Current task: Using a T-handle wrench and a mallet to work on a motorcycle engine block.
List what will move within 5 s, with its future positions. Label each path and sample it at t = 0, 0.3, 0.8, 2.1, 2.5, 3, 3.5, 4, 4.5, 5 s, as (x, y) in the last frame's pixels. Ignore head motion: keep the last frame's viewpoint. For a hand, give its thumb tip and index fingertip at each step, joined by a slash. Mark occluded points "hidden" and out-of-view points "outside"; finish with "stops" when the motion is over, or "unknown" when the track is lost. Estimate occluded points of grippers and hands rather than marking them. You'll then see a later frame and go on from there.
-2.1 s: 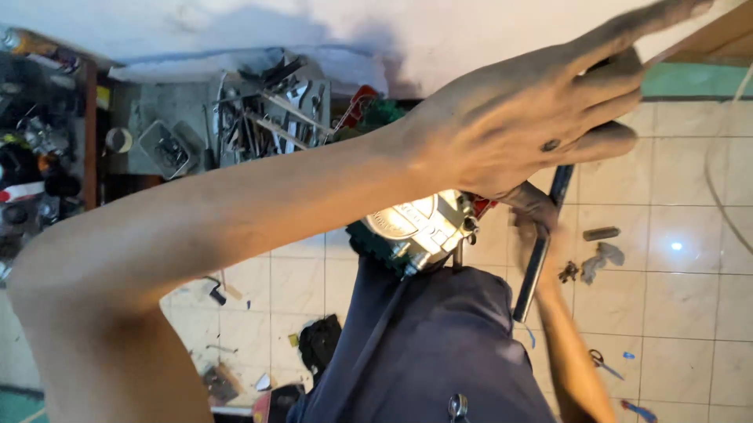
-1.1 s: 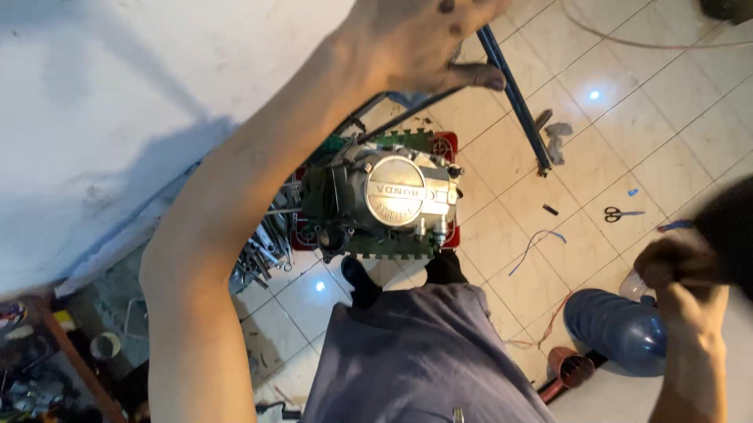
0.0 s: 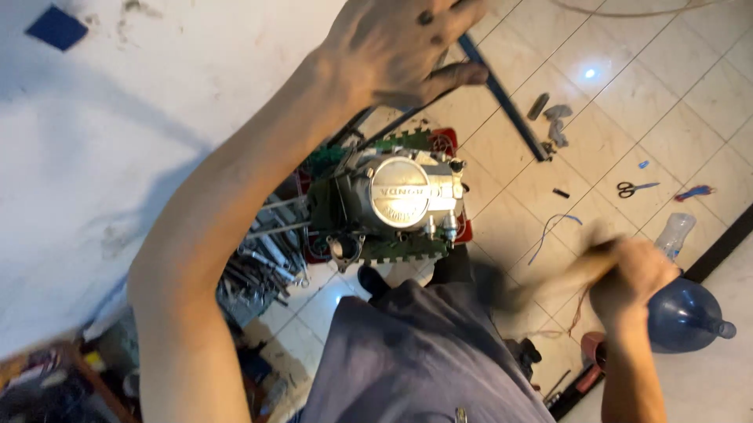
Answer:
black T-handle wrench: (471, 56) (467, 49) (471, 63) (560, 86) (548, 130) (638, 68) (640, 118) (632, 116) (628, 131) (739, 44)
rubber mallet with wooden handle: (518, 294) (625, 200) (662, 163) (480, 130) (513, 79) (513, 79) (513, 79) (513, 79) (513, 79) (626, 124)
left hand: (482, 76)/outside (468, 75)/(463, 10) (476, 69)/(467, 5) (561, 128)/(537, 144) (517, 144)/(541, 132) (631, 63)/(664, 23) (606, 121)/(658, 80) (636, 99)/(671, 75) (690, 95)/(707, 94) (751, 37)/(723, 65)
right hand: (601, 261)/(606, 261) (614, 270)/(624, 284) (638, 246)/(644, 248) (493, 188)/(495, 187) (515, 146)/(511, 134) (541, 130)/(535, 125) (541, 158)/(542, 144) (540, 164)/(541, 140) (517, 167)/(512, 150) (540, 186)/(543, 187)

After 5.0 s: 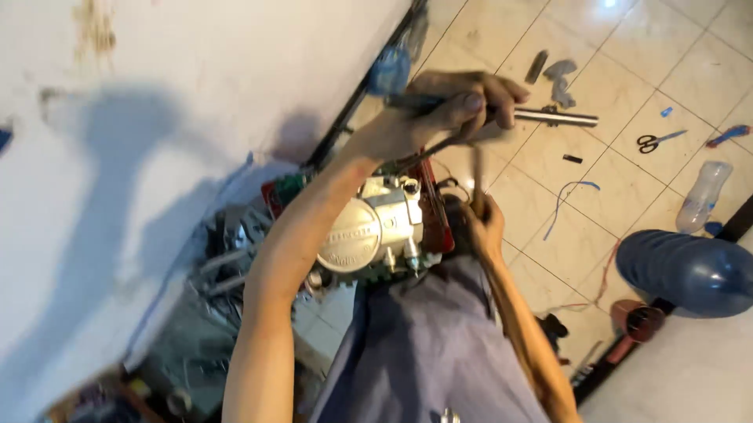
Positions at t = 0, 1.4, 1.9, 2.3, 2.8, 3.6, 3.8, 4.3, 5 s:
black T-handle wrench: (494, 114) (431, 185) (443, 173) (425, 164) (418, 161) (418, 152) (447, 169) (482, 101) (502, 95)
rubber mallet with wooden handle: (478, 165) (563, 227) (543, 229) (555, 276) (570, 290) (532, 148) (559, 199) (636, 66) (543, 24)
left hand: (492, 114)/(495, 131) (358, 169)/(430, 183) (439, 184)/(424, 160) (427, 176)/(410, 144) (415, 171)/(401, 138) (412, 173)/(389, 155) (422, 196)/(416, 181) (487, 114)/(455, 111) (509, 132)/(473, 113)
right hand: (463, 204)/(469, 202) (497, 191)/(497, 215) (490, 201)/(491, 227) (505, 204)/(494, 219) (500, 202)/(492, 221) (478, 169)/(485, 191) (483, 157)/(479, 166) (513, 94)/(522, 115) (460, 101)/(458, 106)

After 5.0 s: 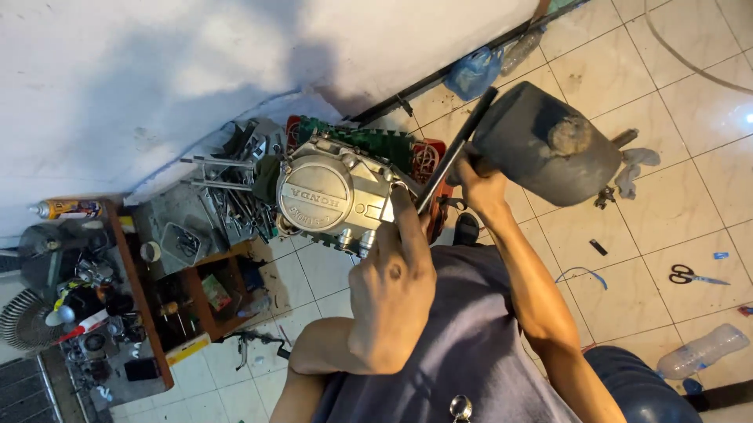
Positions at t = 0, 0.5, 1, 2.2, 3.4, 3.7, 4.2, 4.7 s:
black T-handle wrench: (431, 188) (446, 204) (454, 192) (432, 194) (443, 179) (424, 147) (459, 138) (415, 169)
rubber mallet with wooden handle: (539, 147) (507, 111) (465, 97) (382, 118) stops
left hand: (417, 221)/(393, 185) (477, 232)/(451, 187) (497, 223)/(482, 200) (458, 215)/(438, 191) (443, 206)/(449, 128) (426, 133)/(397, 112) (454, 146)/(438, 127) (440, 125)/(478, 100)
right hand: (457, 156)/(453, 158) (447, 158)/(446, 155) (430, 153)/(427, 141) (435, 183)/(428, 170) (369, 32)/(364, 58) (408, 133)/(397, 112) (419, 192)/(413, 161) (432, 186)/(423, 175)

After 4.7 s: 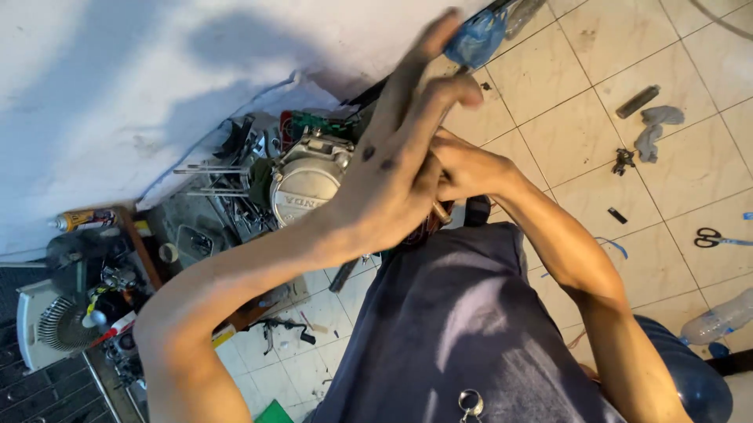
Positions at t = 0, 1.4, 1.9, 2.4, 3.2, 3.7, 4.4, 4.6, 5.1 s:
black T-handle wrench: (412, 176) (471, 154) (464, 208) (463, 187) (460, 166) (491, 172) (482, 195) (499, 187) (513, 194)
left hand: (434, 137)/(474, 112) (419, 251)/(422, 229) (511, 156)/(456, 142) (421, 246)/(447, 217) (432, 173)/(451, 157) (420, 186)/(443, 167) (449, 201)/(470, 189) (447, 201)/(476, 178) (472, 207)/(483, 191)
right hand: (433, 187)/(423, 176) (432, 208)/(415, 194) (447, 118)/(429, 126) (431, 184)/(426, 161) (473, 195)/(456, 155) (489, 214)/(462, 196) (518, 242)/(463, 211) (520, 236)/(487, 230) (526, 257)/(488, 242)

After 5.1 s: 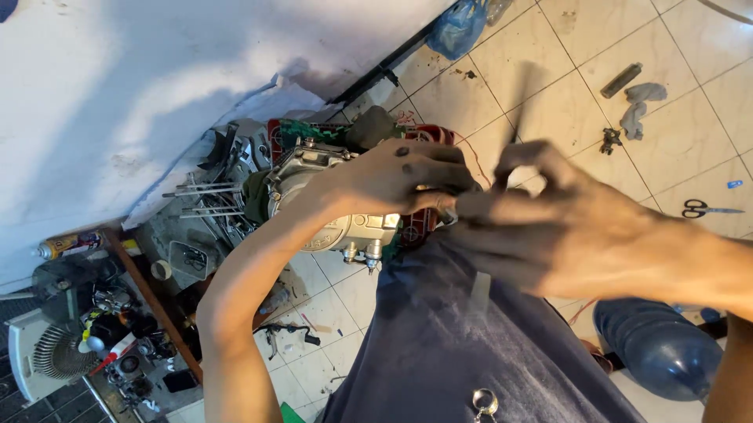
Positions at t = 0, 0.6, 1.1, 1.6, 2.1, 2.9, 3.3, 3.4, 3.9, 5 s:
black T-handle wrench: (497, 188) (478, 209) (484, 172) (486, 188) (511, 186) (501, 192) (538, 168) (534, 167) (521, 209) (500, 169)
left hand: (456, 206)/(466, 187) (463, 204)/(478, 181) (432, 188)/(454, 170) (449, 193)/(462, 170) (396, 176)/(394, 171) (404, 179)/(400, 171) (406, 175)/(398, 168) (404, 174)/(399, 169) (404, 173)/(401, 165) (409, 171)/(400, 161)
right hand: (516, 251)/(475, 242) (524, 244)/(493, 208) (504, 203)/(538, 148) (479, 228)/(480, 152) (526, 214)/(511, 190) (511, 239)/(472, 234) (522, 185)/(499, 140) (530, 184)/(519, 125) (511, 241)/(536, 190) (507, 185)/(467, 174)

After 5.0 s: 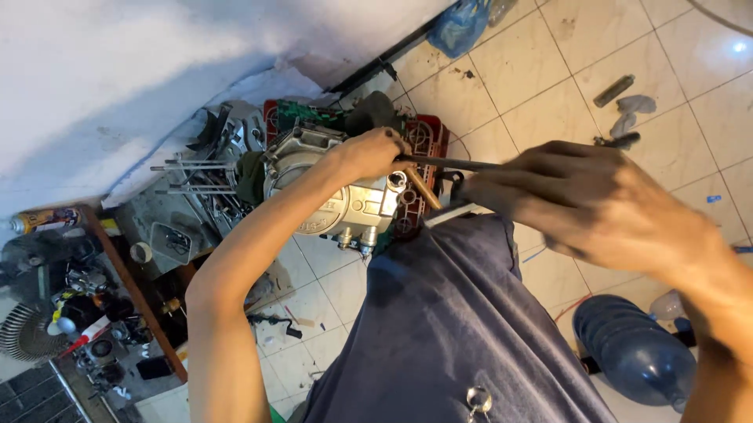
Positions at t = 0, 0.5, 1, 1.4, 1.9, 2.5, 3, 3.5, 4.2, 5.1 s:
black T-handle wrench: (506, 172) (594, 175) (541, 299) (489, 353) (471, 292) (480, 271) (444, 249) (471, 263) (384, 303) (373, 328)
left hand: (410, 167)/(401, 156) (428, 182)/(419, 171) (411, 259)/(414, 247) (404, 262)/(404, 250) (381, 244)/(387, 235) (384, 239)/(389, 232) (385, 238)/(390, 230) (386, 238)/(390, 229) (310, 253)/(299, 248) (328, 300)/(320, 287)
right hand: (522, 185)/(487, 171) (631, 175)/(630, 148) (574, 338)/(543, 291) (509, 384)/(499, 353) (485, 381)/(465, 349) (474, 326)/(486, 318) (437, 316)/(438, 302) (477, 333)/(451, 314) (368, 380)/(376, 374) (336, 354)/(315, 359)

